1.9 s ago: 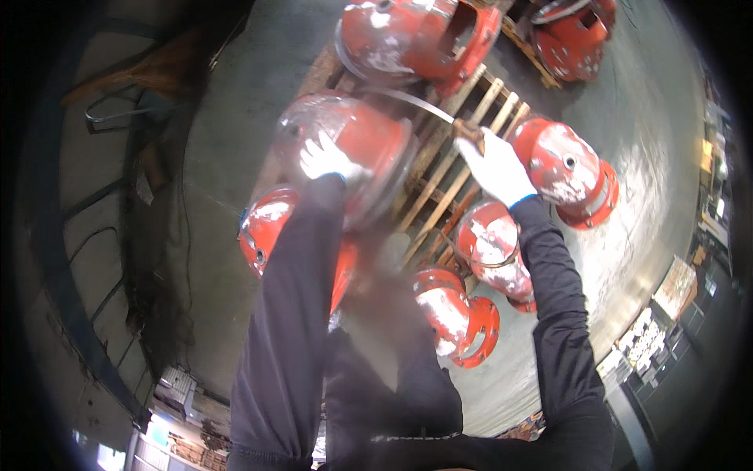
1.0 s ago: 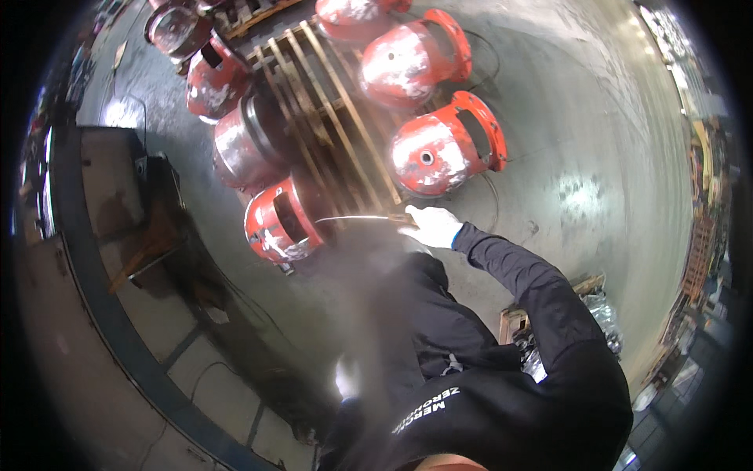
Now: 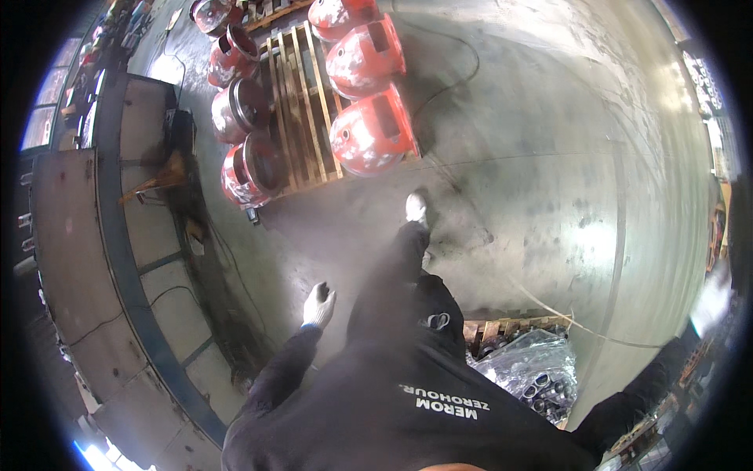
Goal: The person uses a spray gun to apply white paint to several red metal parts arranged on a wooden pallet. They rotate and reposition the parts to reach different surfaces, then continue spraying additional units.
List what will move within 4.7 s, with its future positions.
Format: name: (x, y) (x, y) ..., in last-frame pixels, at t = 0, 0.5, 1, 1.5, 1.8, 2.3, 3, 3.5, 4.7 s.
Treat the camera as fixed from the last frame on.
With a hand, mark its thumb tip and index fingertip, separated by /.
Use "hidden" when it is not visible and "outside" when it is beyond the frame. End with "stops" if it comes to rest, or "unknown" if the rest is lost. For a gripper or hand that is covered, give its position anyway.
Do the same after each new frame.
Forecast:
spray gun with long thin nozzle and hose: (725, 261) (481, 140) (450, 133) (438, 143) (438, 139) (435, 142) (438, 137) (439, 144) (440, 138)
left hand: (333, 293)/(324, 284) (384, 183)/(368, 175) (391, 129)/(361, 127) (399, 128)/(382, 126) (395, 137)/(377, 134) (395, 141)/(373, 137) (398, 135)/(375, 129) (400, 134)/(376, 130) (395, 140)/(375, 138)
right hand: (721, 259)/(729, 254) (479, 138)/(486, 144) (449, 136)/(449, 146) (436, 140)/(437, 152) (436, 135)/(436, 147) (434, 142)/(437, 153) (434, 136)/(445, 153) (436, 143)/(443, 157) (437, 136)/(448, 154)

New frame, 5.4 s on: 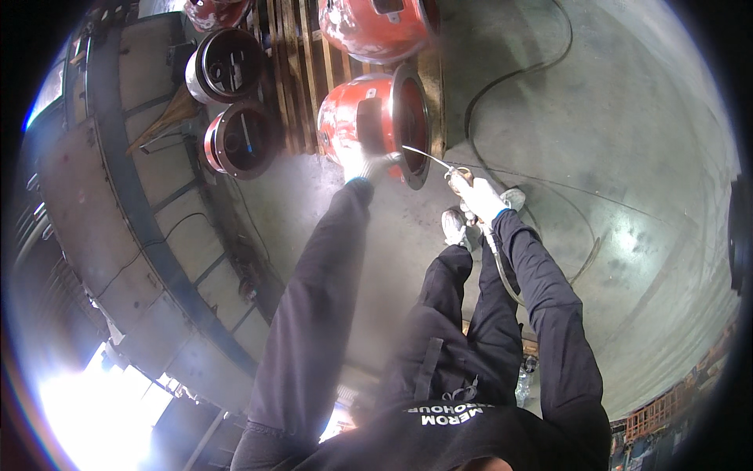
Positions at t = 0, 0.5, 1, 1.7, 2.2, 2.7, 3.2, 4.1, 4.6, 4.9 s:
spray gun with long thin nozzle and hose: (458, 178) (459, 182) (459, 178) (459, 176) (459, 174) (460, 173) (459, 172) (461, 161) (463, 156) (463, 154)
right hand: (454, 179)/(461, 201) (452, 179)/(461, 200) (453, 177)/(461, 201) (453, 174)/(460, 199) (454, 172)/(458, 193) (454, 171)/(459, 190) (454, 170)/(460, 190) (457, 160)/(462, 177) stops

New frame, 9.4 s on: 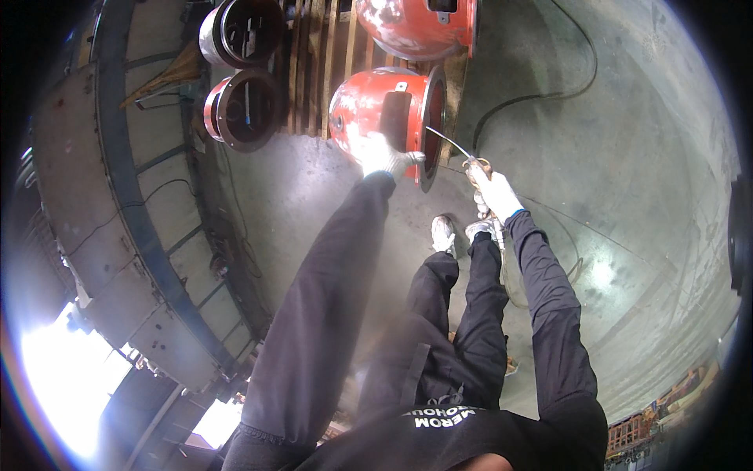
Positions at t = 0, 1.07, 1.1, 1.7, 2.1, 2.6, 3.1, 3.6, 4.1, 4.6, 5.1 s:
spray gun with long thin nozzle and hose: (476, 168) (478, 171) (478, 173) (475, 179) (475, 177) (477, 169) (475, 164) (494, 159) (486, 182) (523, 197) (519, 179)
right hand: (472, 167)/(476, 189) (472, 170)/(475, 189) (472, 172)/(475, 191) (469, 179)/(473, 197) (470, 179)/(472, 197) (473, 169)/(476, 193) (469, 167)/(472, 183) (491, 158)/(485, 180) (479, 182)/(480, 178) (517, 201)/(521, 213) (521, 172)/(519, 188)

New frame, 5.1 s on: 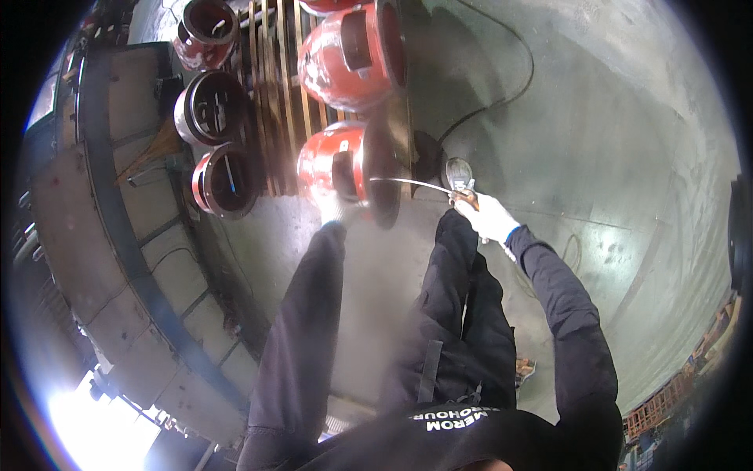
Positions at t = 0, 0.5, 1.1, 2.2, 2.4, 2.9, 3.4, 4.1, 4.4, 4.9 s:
spray gun with long thin nozzle and hose: (462, 199) (495, 100) (446, 92) (445, 96) (449, 89) (445, 93) (443, 80) (446, 78) (446, 72) (445, 65)
left hand: (356, 201)/(339, 183) (371, 215)/(328, 193) (368, 114)/(322, 93) (332, 58)/(324, 46) (331, 54)/(326, 52) (331, 54)/(327, 53) (330, 55)/(323, 46) (330, 53)/(326, 53) stops
right hand: (461, 192)/(467, 206) (492, 102)/(492, 122) (439, 87)/(444, 109) (439, 98)/(441, 113) (441, 89)/(441, 105) (439, 94)/(441, 111) (437, 77)/(444, 98) (440, 79)/(448, 98) (439, 73)/(449, 93) (439, 64)/(444, 83)

